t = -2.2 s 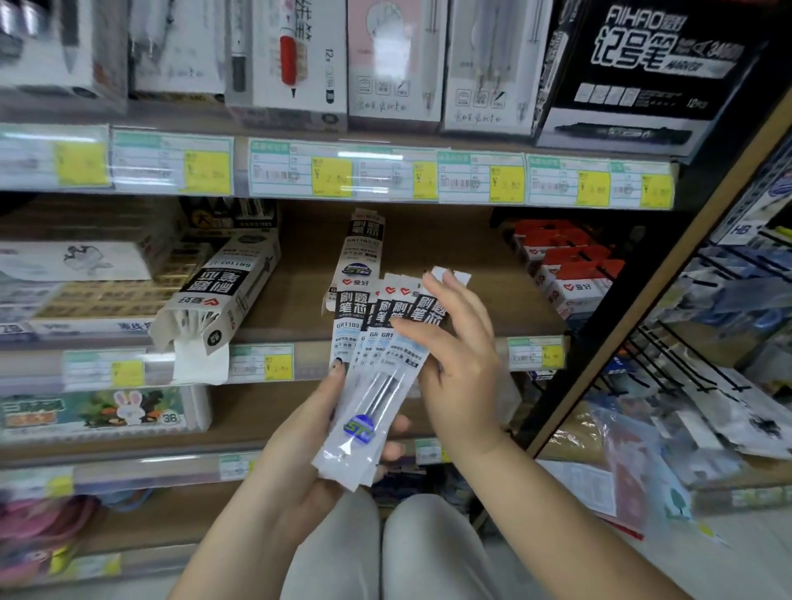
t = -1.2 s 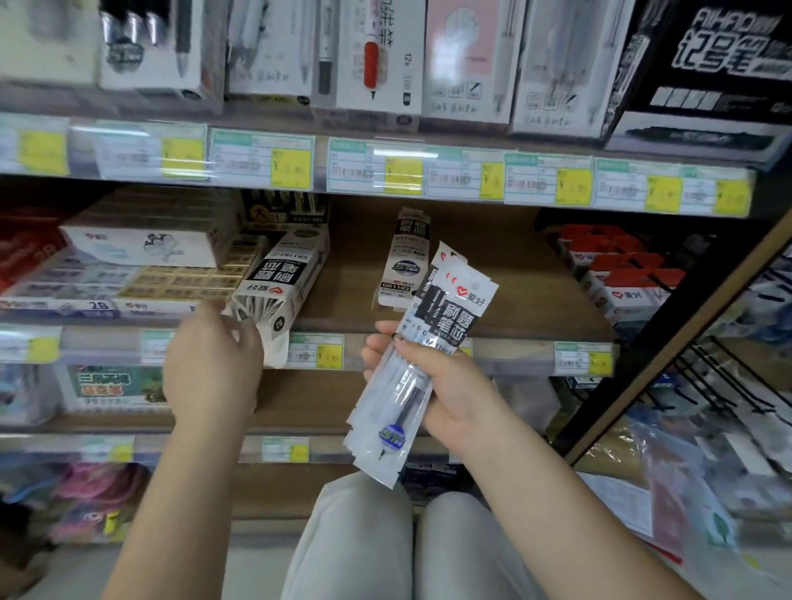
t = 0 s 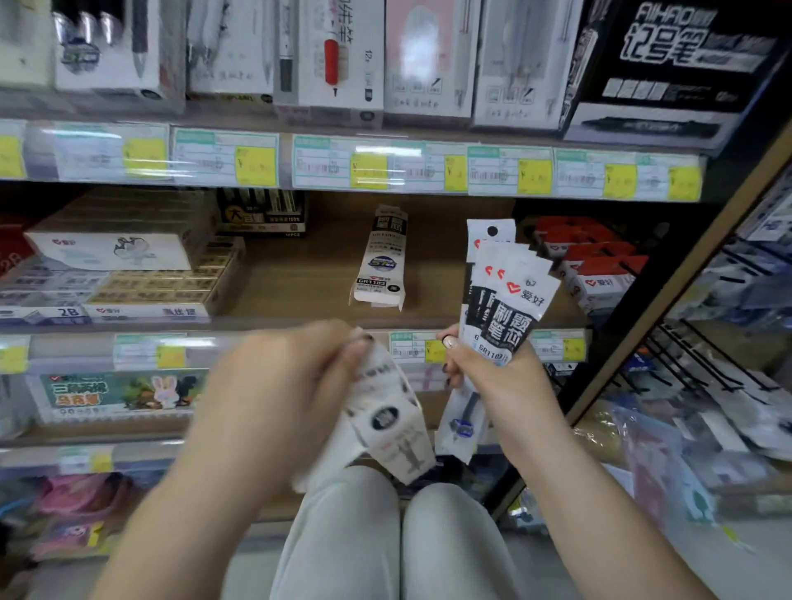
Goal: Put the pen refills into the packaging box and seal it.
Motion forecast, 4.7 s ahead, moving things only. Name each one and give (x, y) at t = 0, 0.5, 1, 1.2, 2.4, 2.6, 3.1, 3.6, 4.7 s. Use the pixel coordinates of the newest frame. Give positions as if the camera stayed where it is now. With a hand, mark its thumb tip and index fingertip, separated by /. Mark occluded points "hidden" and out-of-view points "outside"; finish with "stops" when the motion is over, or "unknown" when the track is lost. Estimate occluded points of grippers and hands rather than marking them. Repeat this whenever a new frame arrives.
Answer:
bunch of packaged pen refills: (490, 340) (517, 411) (526, 415) (530, 414) (538, 417) (541, 418) (545, 421) (550, 417) (613, 364)
white and black pen refill box: (377, 414) (478, 502) (488, 500) (484, 497) (489, 494) (491, 495) (494, 497) (504, 495) (511, 516)
left hand: (356, 339)/(337, 385) (473, 407)/(464, 432) (476, 418)/(456, 412) (486, 452)/(482, 442) (483, 441)/(477, 448) (487, 443)/(481, 449) (491, 448)/(488, 451) (525, 523)/(491, 478) (455, 526)/(494, 511)
right hand: (445, 339)/(440, 338) (466, 425)/(473, 414) (487, 417)/(498, 423) (491, 415)/(501, 422) (497, 408)/(508, 415) (498, 408)/(512, 415) (503, 411)/(514, 423) (507, 406)/(519, 417) (580, 331)/(574, 340)

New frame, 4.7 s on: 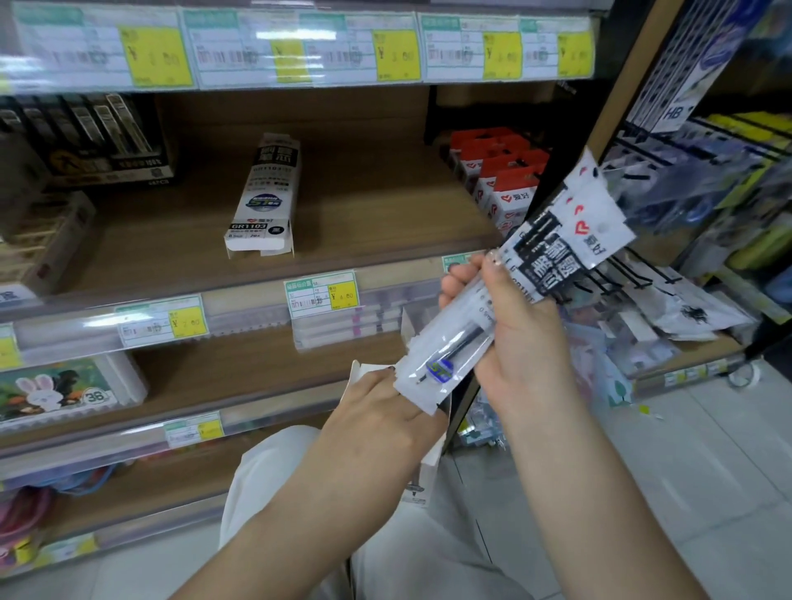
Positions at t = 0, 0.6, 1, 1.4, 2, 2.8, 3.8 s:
bunch of packaged pen refills: (514, 282) (522, 274) (528, 288) (520, 284) (464, 331) (424, 342) (426, 353)
white and black pen refill box: (424, 458) (425, 457) (424, 454) (430, 457) (428, 456) (428, 442) (424, 456)
left hand: (375, 476)/(411, 455) (400, 457)/(426, 440) (408, 444)/(427, 432) (415, 445)/(441, 429) (410, 447)/(442, 425) (409, 441)/(426, 421) (407, 442)/(423, 440)
right hand: (480, 251)/(470, 262) (464, 269)/(454, 282) (438, 303)/(445, 306) (442, 306)/(445, 305) (406, 355)/(412, 324) (420, 361)/(399, 330) (420, 362)/(426, 334)

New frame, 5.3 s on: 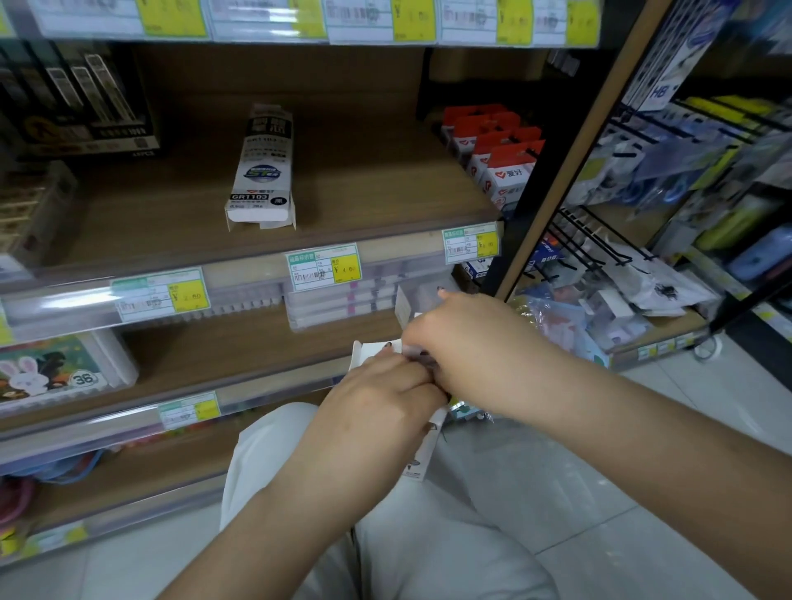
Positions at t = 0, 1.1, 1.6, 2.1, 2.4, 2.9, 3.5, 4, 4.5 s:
white and black pen refill box: (427, 435) (427, 432) (436, 429) (415, 415) (413, 415) (422, 414) (425, 414) (415, 406) (412, 377)
left hand: (413, 413)/(427, 414) (420, 405)/(428, 412) (425, 405)/(438, 414) (406, 403)/(423, 389) (429, 387)/(439, 370) (421, 368)/(429, 350) (424, 355)/(433, 348) (399, 328)/(390, 309) (407, 303)/(431, 297)
right hand: (432, 340)/(431, 364) (425, 341)/(419, 350) (436, 344)/(421, 341) (433, 298)/(417, 295) (422, 318)/(398, 326) (419, 361)/(403, 341) (448, 355)/(424, 331) (434, 333)/(420, 312) (421, 326)/(434, 277)

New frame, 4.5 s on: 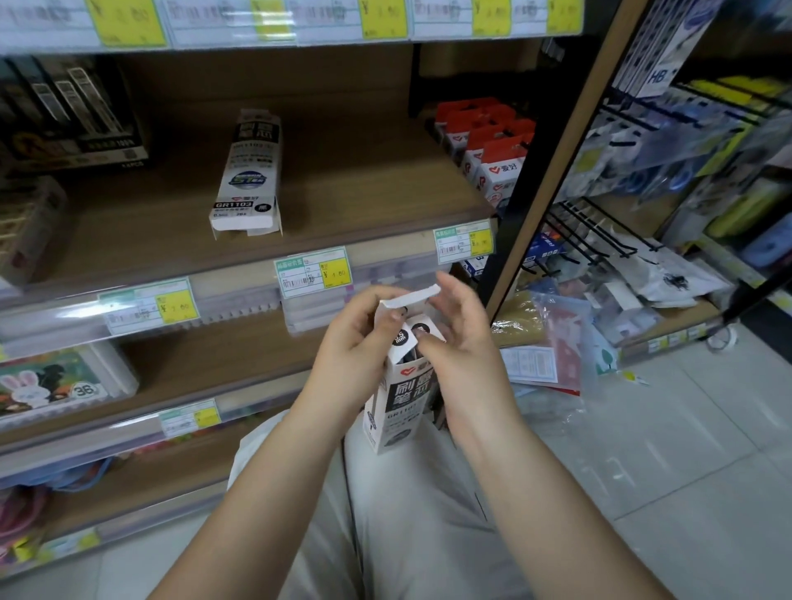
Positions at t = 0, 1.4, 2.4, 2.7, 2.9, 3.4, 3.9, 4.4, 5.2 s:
white and black pen refill box: (402, 384) (399, 378) (395, 375) (397, 378) (395, 379) (390, 382) stops
left hand: (395, 307)/(418, 301) (387, 333)/(397, 310) (381, 334)/(388, 308) (382, 340)/(386, 324) (381, 343)/(385, 324) (375, 345)/(383, 325) (370, 346)/(378, 326) (376, 361)/(379, 337) (375, 366)/(380, 343)
right hand: (411, 330)/(422, 280) (419, 326)/(400, 294) (413, 331)/(396, 296) (415, 346)/(396, 305) (414, 339)/(397, 301) (408, 338)/(390, 315) (399, 339)/(385, 317) (406, 344)/(390, 325) (407, 351)/(392, 334)

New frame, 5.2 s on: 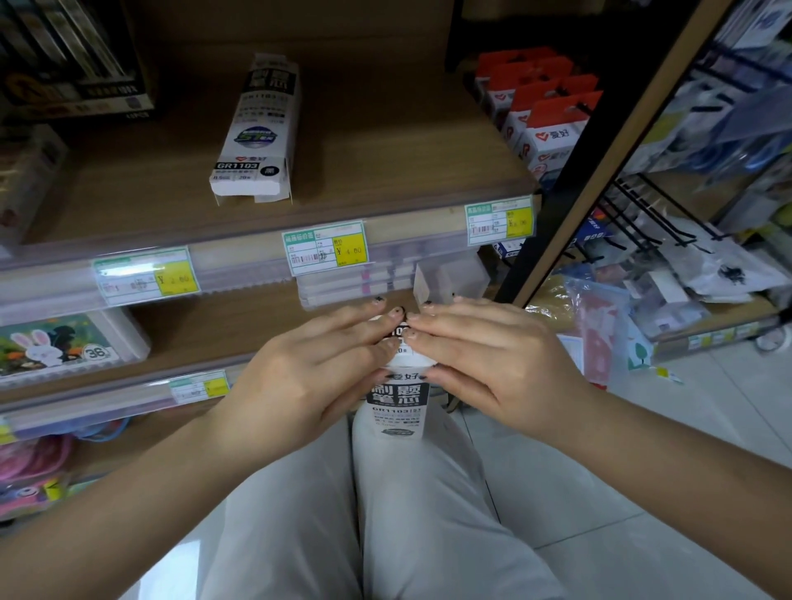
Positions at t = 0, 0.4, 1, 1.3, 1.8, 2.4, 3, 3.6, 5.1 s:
white and black pen refill box: (398, 386) (397, 389) (406, 377) (417, 369) (428, 373) (429, 371) (420, 375) (413, 359) (403, 355)
left hand: (387, 361)/(394, 336) (381, 361)/(392, 338) (401, 329)/(409, 302) (418, 346)/(405, 286) (451, 348)/(444, 281) (450, 348)/(443, 288) (420, 335)/(420, 286) (408, 309)/(399, 300) (395, 324)/(388, 293)
right hand: (424, 348)/(409, 326) (424, 345)/(408, 329) (440, 328)/(420, 308) (457, 324)/(433, 302) (465, 326)/(444, 291) (467, 324)/(445, 295) (450, 320)/(426, 297) (442, 301)/(417, 276) (429, 317)/(418, 301)

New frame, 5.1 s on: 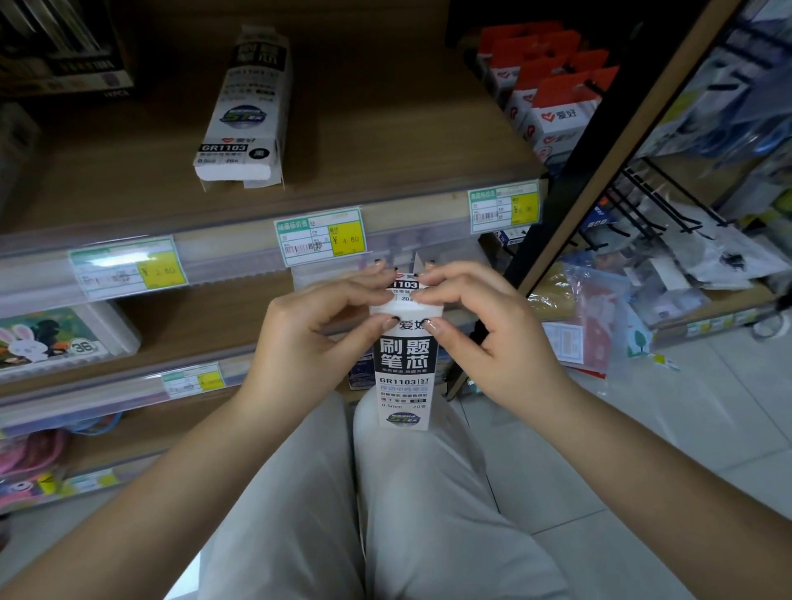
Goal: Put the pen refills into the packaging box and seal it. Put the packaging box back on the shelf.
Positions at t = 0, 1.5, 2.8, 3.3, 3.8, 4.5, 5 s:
white and black pen refill box: (405, 353) (247, 252) (88, 151) (29, 121) (50, 153) stops
white and black pen refill box, slightly crumpled: (246, 108) (246, 108) (246, 108) (260, 111) (273, 42) (431, 309) (427, 341)
left hand: (395, 319)/(388, 286) (262, 292)/(226, 52) (66, 249)/(47, 128) (114, 223)/(108, 138) (175, 150)/(129, 91) (334, 335)/(376, 331) (361, 359)/(402, 359)
right hand: (431, 311)/(419, 294) (262, 239)/outside (297, 114)/(172, 80) (289, 128)/(209, 90) (283, 119)/outside (472, 363)/(436, 268) (434, 362)/(427, 261)

